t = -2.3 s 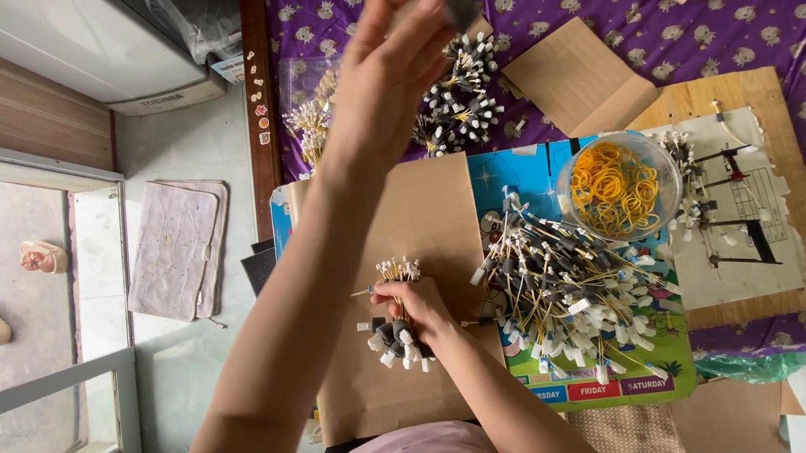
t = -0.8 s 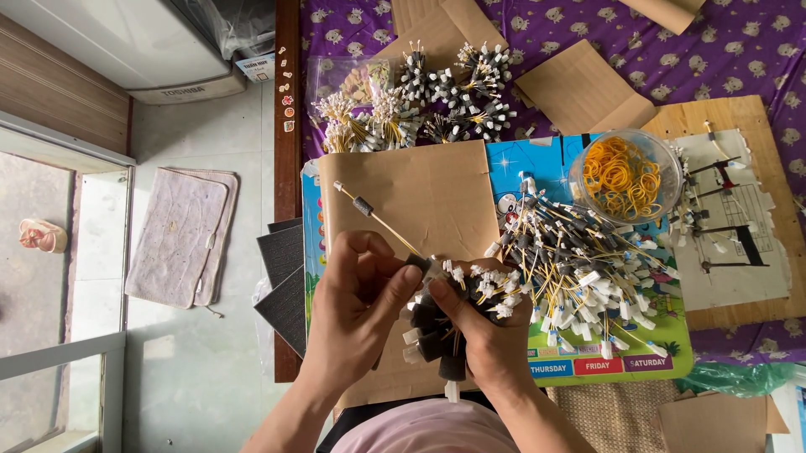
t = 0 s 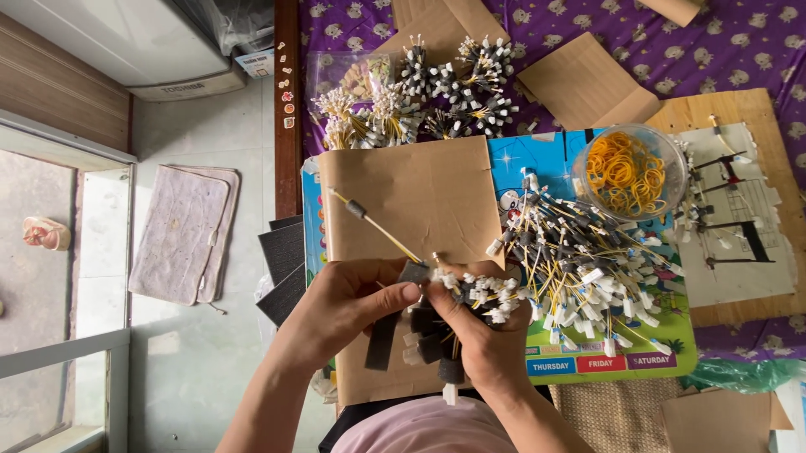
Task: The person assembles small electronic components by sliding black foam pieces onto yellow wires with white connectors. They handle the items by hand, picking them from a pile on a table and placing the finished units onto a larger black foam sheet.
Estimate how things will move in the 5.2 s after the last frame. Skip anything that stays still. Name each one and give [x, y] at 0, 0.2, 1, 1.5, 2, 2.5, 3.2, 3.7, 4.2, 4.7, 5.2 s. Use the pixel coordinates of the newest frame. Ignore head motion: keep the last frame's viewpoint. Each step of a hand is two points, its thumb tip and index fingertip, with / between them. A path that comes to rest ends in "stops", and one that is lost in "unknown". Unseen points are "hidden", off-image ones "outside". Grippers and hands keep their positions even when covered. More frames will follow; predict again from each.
bundle of foam-wrapped yellow wires: [461, 322] [461, 319] [479, 334] [481, 324] [479, 324] [485, 330] [476, 320] [475, 339] [444, 306] [454, 313] [541, 296]
yellow wire with white connectors: [384, 232] [382, 229] [372, 320] [440, 276] [405, 237] [382, 275] [454, 276] hidden hidden hidden hidden
black foam strip: [397, 302] [403, 287] [414, 270] [434, 275] [443, 260] [438, 275] hidden hidden hidden hidden hidden
left hand: [421, 290]/[412, 309] [404, 291]/[392, 314] [401, 249]/[422, 236] [422, 295]/[433, 282] [423, 303]/[444, 275] [435, 304]/[447, 252] [449, 322]/[424, 361] [438, 319]/[437, 234] [457, 248]/[461, 248] [482, 249]/[476, 255] [602, 211]/[608, 206]
right hand: [433, 289]/[449, 278] [436, 285]/[458, 277] [453, 309]/[441, 309] [463, 287]/[473, 299] [468, 270]/[458, 291] [460, 293]/[460, 274] [467, 275]/[456, 292] [448, 320]/[464, 236] [471, 327]/[531, 203] [426, 334]/[424, 337] [546, 299]/[518, 289]

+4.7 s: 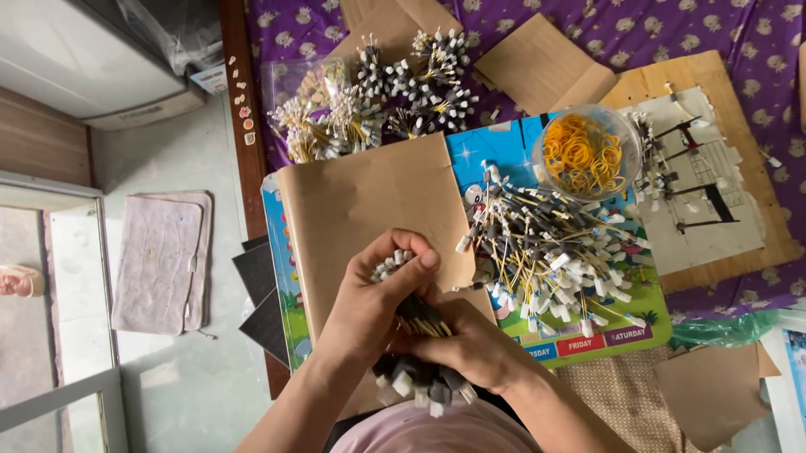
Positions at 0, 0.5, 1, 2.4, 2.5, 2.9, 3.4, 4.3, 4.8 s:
bundle of foam-wrapped yellow wires: [418, 325] [511, 290] [579, 273] [497, 313] [478, 363] [533, 293] [528, 336] [487, 313] [463, 323]
yellow rubber band: hidden hidden hidden [497, 355] [500, 346] [508, 311] [506, 333] [487, 311] hidden
left hand: [435, 259]/[431, 264] [551, 204]/[561, 195] [567, 141]/[576, 134] [491, 373]/[474, 374] [533, 393]/[526, 367] [491, 339]/[485, 356] [462, 338]/[473, 337] [448, 329]/[464, 323] [429, 322]/[432, 326]
right hand: [395, 347]/[394, 350] [515, 293]/[488, 286] [585, 269]/[560, 249] [496, 320]/[503, 335] [477, 374]/[492, 382] [532, 293]/[514, 297] [539, 350]/[520, 351] [496, 323]/[475, 329] [470, 331]/[452, 336]

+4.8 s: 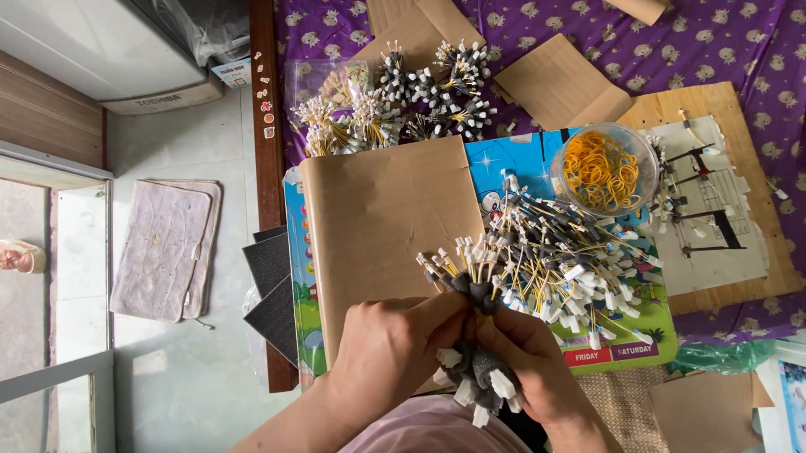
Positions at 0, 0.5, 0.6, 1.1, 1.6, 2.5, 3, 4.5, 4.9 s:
bundle of foam-wrapped yellow wires: [477, 321] [476, 319] [473, 320] [470, 319] [457, 332] [481, 325] [475, 324] [473, 315] [402, 121]
left hand: [446, 316]/[450, 320] [463, 315]/[458, 315] [460, 315]/[443, 326] [450, 307]/[453, 298] [448, 336]/[431, 344] [462, 311]/[438, 319] [470, 274]/[402, 194] [477, 281]/[484, 279] [401, 108]/[409, 110]
right hand: [482, 330]/[464, 334] [476, 324]/[464, 325] [473, 328]/[454, 321] [467, 316]/[453, 316] [497, 316]/[505, 314] [492, 302]/[483, 280] [484, 302]/[504, 256] [500, 278]/[494, 281] [519, 264]/[512, 246]

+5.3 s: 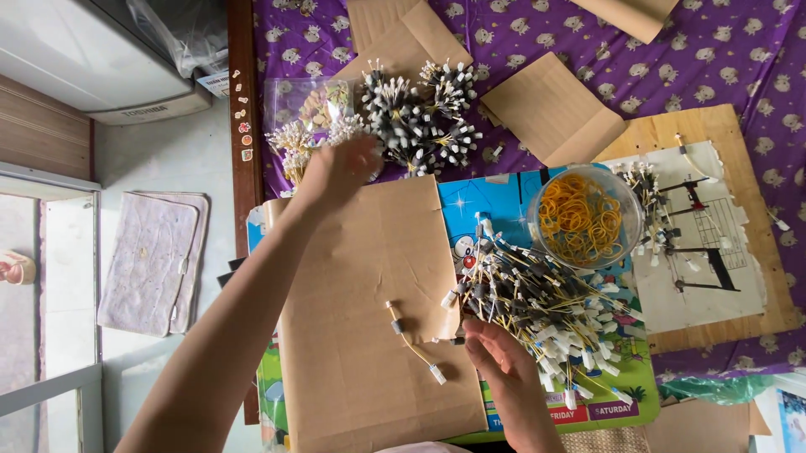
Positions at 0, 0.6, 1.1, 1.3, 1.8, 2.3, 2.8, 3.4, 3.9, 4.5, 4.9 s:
black foam sheet with brown paper backing: [375, 315] [366, 327] [195, 261] [117, 201] [324, 328] [376, 314] [368, 315] stops
yellow wire with white connectors: [413, 345] [407, 348] [453, 338] [462, 329] [432, 311] [418, 317] [390, 373] [390, 374] [399, 358] [402, 335] [348, 314]
left hand: [374, 157]/[379, 151] [287, 302]/[285, 303] [72, 296]/[49, 324] [69, 364]/[75, 323] [233, 368]/[264, 350] [328, 338]/[299, 294] outside/[315, 436] [318, 434]/[322, 420] [337, 406]/[330, 378] [348, 367]/[332, 330] [309, 333]/[299, 317]
right hand: [471, 342]/[463, 325] [411, 350]/[415, 321] [460, 324]/[450, 319] [466, 317]/[459, 310] [433, 307]/[426, 317] [415, 313]/[415, 303] [400, 367]/[389, 353] [402, 376]/[403, 327] [420, 377]/[416, 344] [417, 357]/[414, 335] [353, 334]/[350, 330]

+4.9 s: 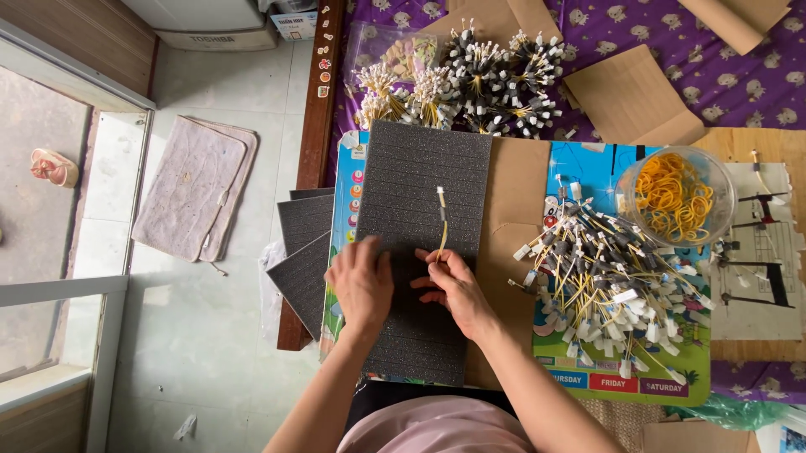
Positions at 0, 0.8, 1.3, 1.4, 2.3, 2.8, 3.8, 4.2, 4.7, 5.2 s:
yellow wire with white connectors: [445, 237] [451, 238] [453, 230] [449, 229] [450, 249] [447, 254] [438, 332] [476, 244] [472, 268] [456, 292]
black foam strip: hidden [377, 253] [373, 271] [375, 305] [470, 303] [471, 304] [481, 311] [522, 289] [528, 301] [514, 306]
left hand: [385, 257]/[379, 240] [395, 281]/[388, 278] [369, 277]/[362, 265] [380, 281]/[385, 259] [471, 315]/[457, 333] [475, 311]/[436, 334] [473, 292]/[499, 249] [511, 338]/[523, 326] [495, 316]/[503, 312] [505, 341]/[513, 270]
right hand: [430, 265]/[426, 262] [430, 266]/[428, 264] [441, 264]/[435, 257] [445, 271]/[438, 256] [480, 318]/[469, 306] [479, 327]/[470, 319] [502, 328]/[500, 328] [550, 287]/[552, 291] [556, 316]/[555, 315] [536, 323]/[530, 323]

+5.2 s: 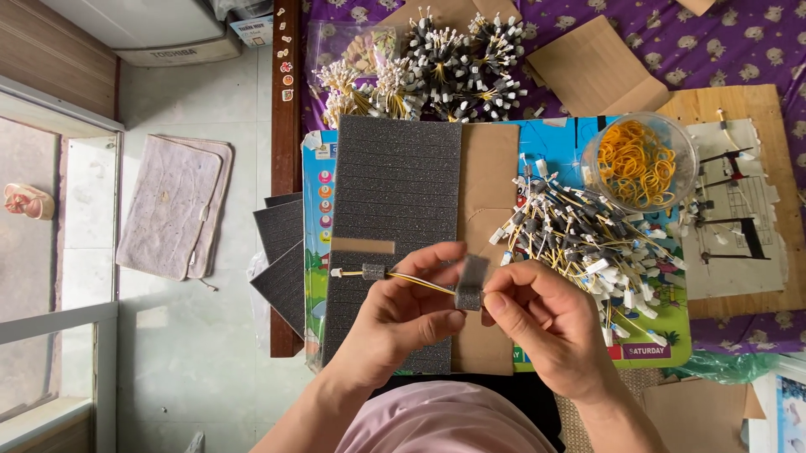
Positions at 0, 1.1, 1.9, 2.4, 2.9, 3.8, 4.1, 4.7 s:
yellow wire with white connectors: [413, 279] [407, 302] [427, 290] [427, 295] [430, 295] [522, 222] [613, 214] [503, 288]
black foam strip: [470, 287] [463, 299] hidden hidden hidden hidden [588, 258] [490, 327]
black foam strip: hidden hidden hidden [379, 259] [245, 218] [395, 308] [385, 304] [418, 272]
yellow wire with white connectors: hidden hidden hidden hidden hidden [504, 210] [549, 196] [428, 241]
left hand: [460, 322]/[467, 251] [461, 324]/[445, 248] [386, 271]/[387, 255] [387, 270]/[386, 252] [230, 229]/[226, 223] [403, 288]/[405, 265] [382, 282]/[389, 259] [416, 284]/[405, 226]
right hand: [492, 302]/[488, 302] [489, 283]/[485, 300] [418, 294]/[416, 277] [425, 294]/[412, 279] [427, 296]/[419, 288] [513, 232]/[513, 223] [592, 197]/[581, 194] [477, 272]/[465, 266]

